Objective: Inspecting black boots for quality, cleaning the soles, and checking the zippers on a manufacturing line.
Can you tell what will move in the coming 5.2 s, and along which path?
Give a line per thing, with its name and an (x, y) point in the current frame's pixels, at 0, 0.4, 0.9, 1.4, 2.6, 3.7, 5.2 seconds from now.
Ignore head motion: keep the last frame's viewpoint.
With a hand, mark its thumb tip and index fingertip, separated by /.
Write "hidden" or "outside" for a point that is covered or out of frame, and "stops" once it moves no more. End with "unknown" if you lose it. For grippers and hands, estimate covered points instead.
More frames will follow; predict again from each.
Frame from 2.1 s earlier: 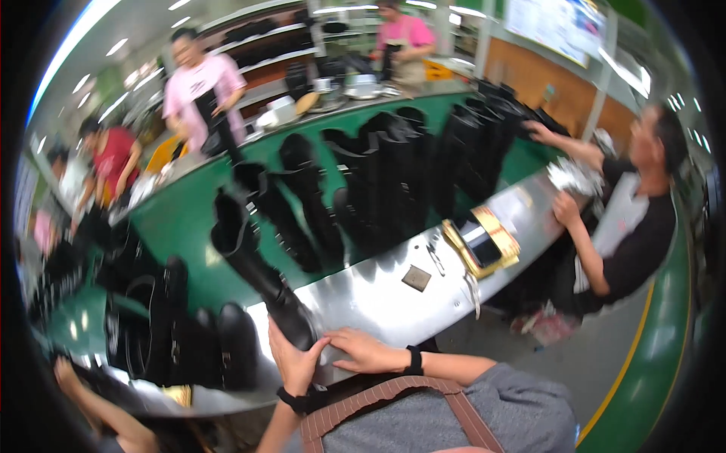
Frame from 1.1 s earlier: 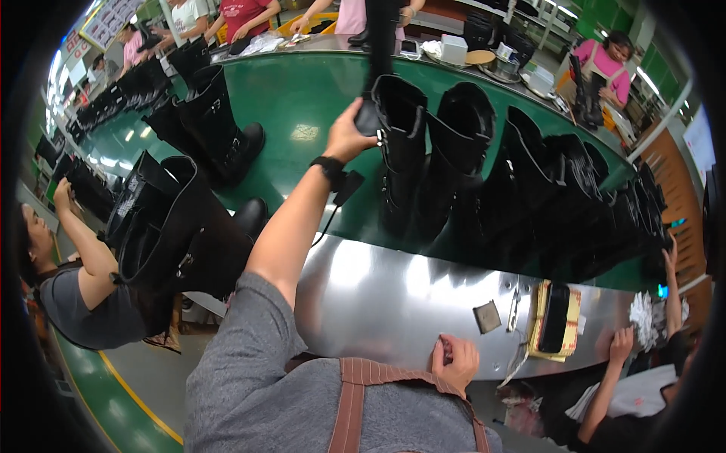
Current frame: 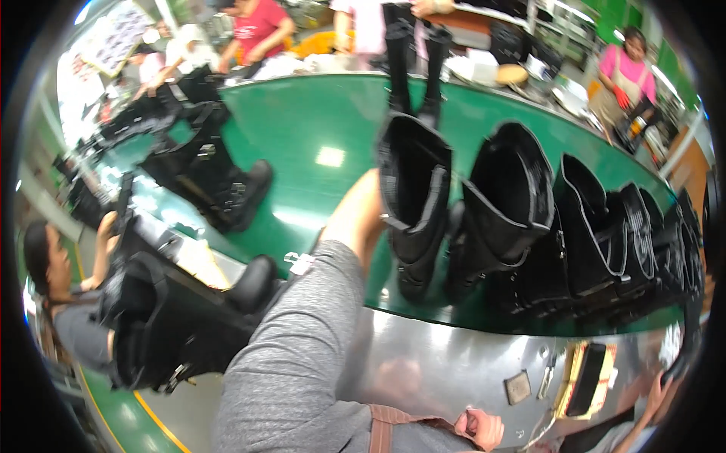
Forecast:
black quilted buckle boot: (142, 266) (142, 266) (142, 266) (142, 266) (342, 370) outside (292, 434)
black quilted buckle boot: (181, 328) (181, 328) (181, 328) (181, 328) (495, 410) outside outside
left hand: (424, 154)/(425, 140) (399, 170)/(396, 168) (389, 247)/(377, 227) (222, 358)/(163, 339) (376, 416)/(381, 413) outside (259, 422)/(174, 438)
right hand: (464, 416)/(470, 410) (467, 406)/(473, 402) (468, 405)/(473, 401) (470, 404)/(474, 401) (444, 400)/(459, 386) (453, 436)/(454, 428) (403, 395)/(415, 367)

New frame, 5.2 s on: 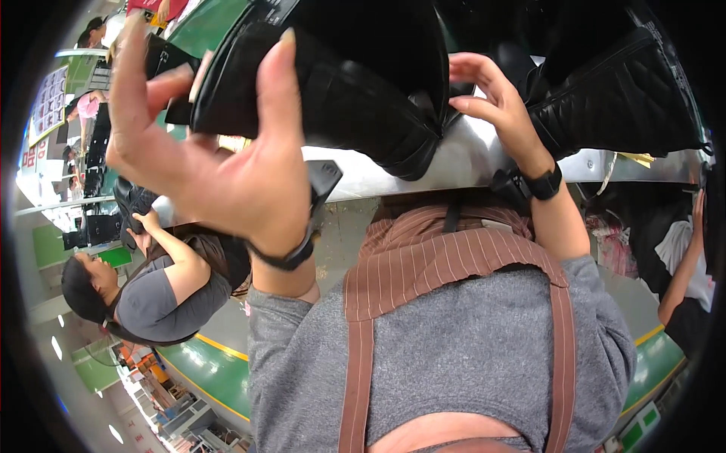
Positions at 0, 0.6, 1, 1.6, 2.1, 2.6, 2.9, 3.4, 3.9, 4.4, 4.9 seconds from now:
black quilted buckle boot: (335, 91) (342, 86) (371, 67) (349, 47) (340, 45) (329, 68) (304, 89) (303, 81) stops
black quilted buckle boot: (607, 91) (607, 91) (607, 91) (607, 91) (607, 91) (607, 91) (607, 91) (604, 102) (610, 109) (645, 122) (583, 105)
left hand: (289, 75)/(176, 61) (429, 174)/(416, 151) (425, 165)/(412, 147) (374, 152)/(252, 116) (380, 90)/(213, 61) (402, 142)/(383, 122) (384, 131)/(341, 118) (452, 162)/(439, 136) (508, 156)/(503, 171) (583, 125)/(575, 160) (355, 187)/(343, 187)
right hand: (450, 104)/(446, 75) (439, 150)/(450, 155) (476, 107)/(481, 162) (425, 75)/(427, 117) (423, 73)/(423, 110) (478, 78)/(461, 159) (535, 173)/(553, 179) (523, 152)/(535, 135) (520, 175)/(530, 152) (510, 174)/(525, 133) (515, 186)/(521, 149)

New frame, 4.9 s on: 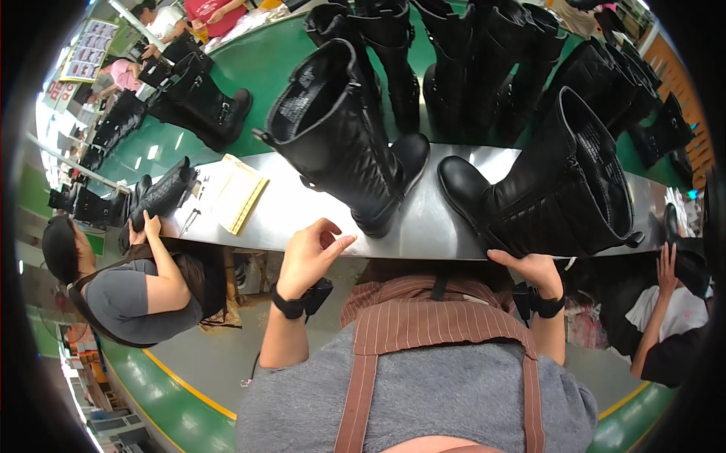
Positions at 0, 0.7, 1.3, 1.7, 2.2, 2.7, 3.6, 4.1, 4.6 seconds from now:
black quilted buckle boot: (340, 142) (340, 142) (334, 173) (365, 192) (346, 189) (438, 139) (426, 158) (435, 174) (431, 179)
black quilted buckle boot: (550, 187) (544, 187) (548, 200) (530, 209) (541, 207) (526, 168) (521, 174) (527, 224) (528, 229)
left hand: (356, 243)/(345, 242) (367, 245)/(341, 203) (398, 212)/(394, 189) (396, 212)/(410, 194) (401, 224)/(406, 210) (439, 230)/(405, 181) (406, 201)/(403, 171) (405, 195)/(407, 176) (407, 199)/(406, 168)
right hand: (492, 259)/(500, 229) (492, 239)/(499, 223) (479, 235)/(483, 214) (502, 219)/(477, 204) (483, 227)/(474, 212) (447, 245)/(465, 221) (482, 234)/(483, 215) (684, 237)/(671, 224) (683, 225)/(665, 212)

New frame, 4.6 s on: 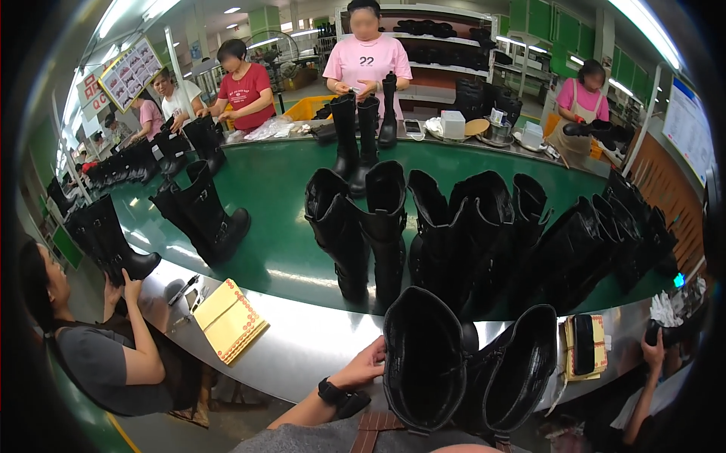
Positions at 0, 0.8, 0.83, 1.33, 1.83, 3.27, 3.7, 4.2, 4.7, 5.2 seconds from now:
black quilted buckle boot: (424, 360) (422, 360) (422, 360) (423, 361) (422, 362) (405, 339) (362, 386) (367, 416) (439, 321) (426, 309)
black quilted buckle boot: (510, 374) (507, 373) (506, 373) (508, 372) (507, 374) (507, 352) (472, 407) (461, 437) (516, 339) (508, 331)
left hand: (398, 367)/(400, 336) (397, 368)/(398, 334) (397, 368)/(398, 334) (397, 367)/(396, 334) (400, 366)/(397, 333) (409, 349)/(404, 322) (421, 352)/(416, 318) (411, 353)/(424, 327) (395, 363)/(428, 352) (380, 359)/(412, 347)
right hand: (668, 327)/(649, 325) (665, 328)/(650, 323) (664, 328)/(650, 323) (660, 330)/(647, 324) (625, 333)/(617, 327) (470, 374)/(472, 359) (467, 375)/(488, 349) (488, 384)/(475, 348) (516, 372)/(485, 362) (527, 376)/(502, 360)

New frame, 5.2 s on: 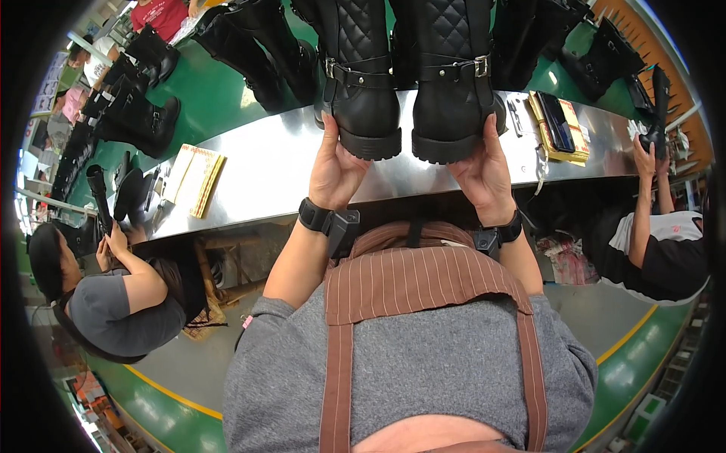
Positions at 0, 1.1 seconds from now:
black quilted buckle boot: (358, 68) (349, 45)
black quilted buckle boot: (451, 68) (450, 47)
left hand: (320, 116)/(354, 104) (337, 130)/(340, 113)
right hand: (492, 116)/(459, 105) (480, 132)/(456, 121)

